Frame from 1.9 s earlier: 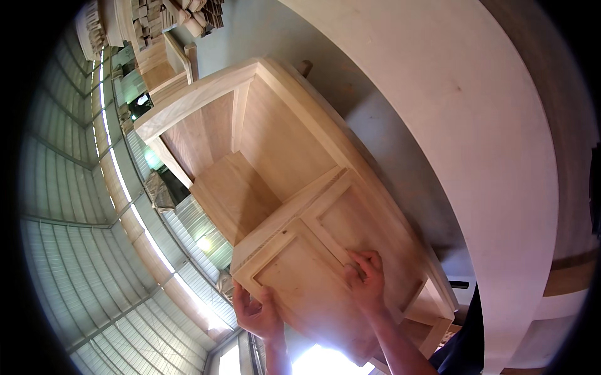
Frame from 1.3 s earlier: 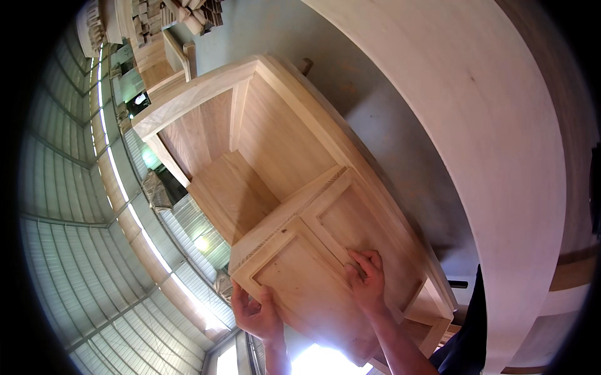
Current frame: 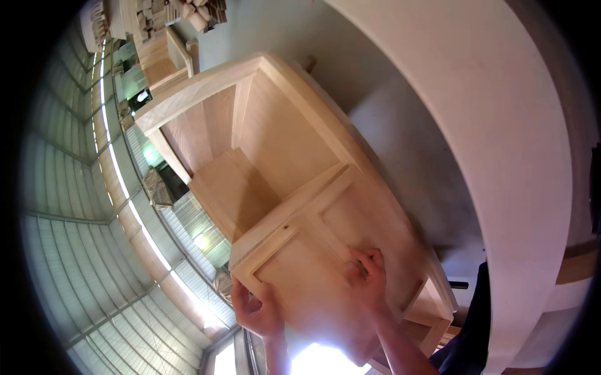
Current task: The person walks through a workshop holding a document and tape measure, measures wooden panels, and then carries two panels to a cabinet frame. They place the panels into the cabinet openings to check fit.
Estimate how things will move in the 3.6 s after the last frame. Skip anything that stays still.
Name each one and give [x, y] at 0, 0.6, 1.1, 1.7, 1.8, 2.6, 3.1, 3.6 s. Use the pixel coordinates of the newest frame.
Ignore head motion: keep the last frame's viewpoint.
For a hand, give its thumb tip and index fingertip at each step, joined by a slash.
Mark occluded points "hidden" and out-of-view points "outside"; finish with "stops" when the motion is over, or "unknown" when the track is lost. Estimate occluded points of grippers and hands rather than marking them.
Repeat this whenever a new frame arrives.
light wooden door panel with two recessed fields: [334, 263] [333, 275] [337, 288] [334, 282] [335, 285] [336, 259] [335, 272] [335, 273]
left hand: [262, 287]/[233, 276] [272, 276]/[237, 267] [279, 267]/[245, 256] [274, 266]/[242, 254] [273, 267]/[242, 255] [353, 350]/[353, 343] [349, 347]/[344, 333] [346, 347]/[343, 334]
right hand: [348, 268]/[348, 253] [360, 274]/[362, 252] [359, 276]/[365, 251] [369, 290]/[379, 257] [371, 291]/[382, 259] [385, 310]/[386, 291] [386, 310]/[388, 296] [385, 311]/[386, 296]

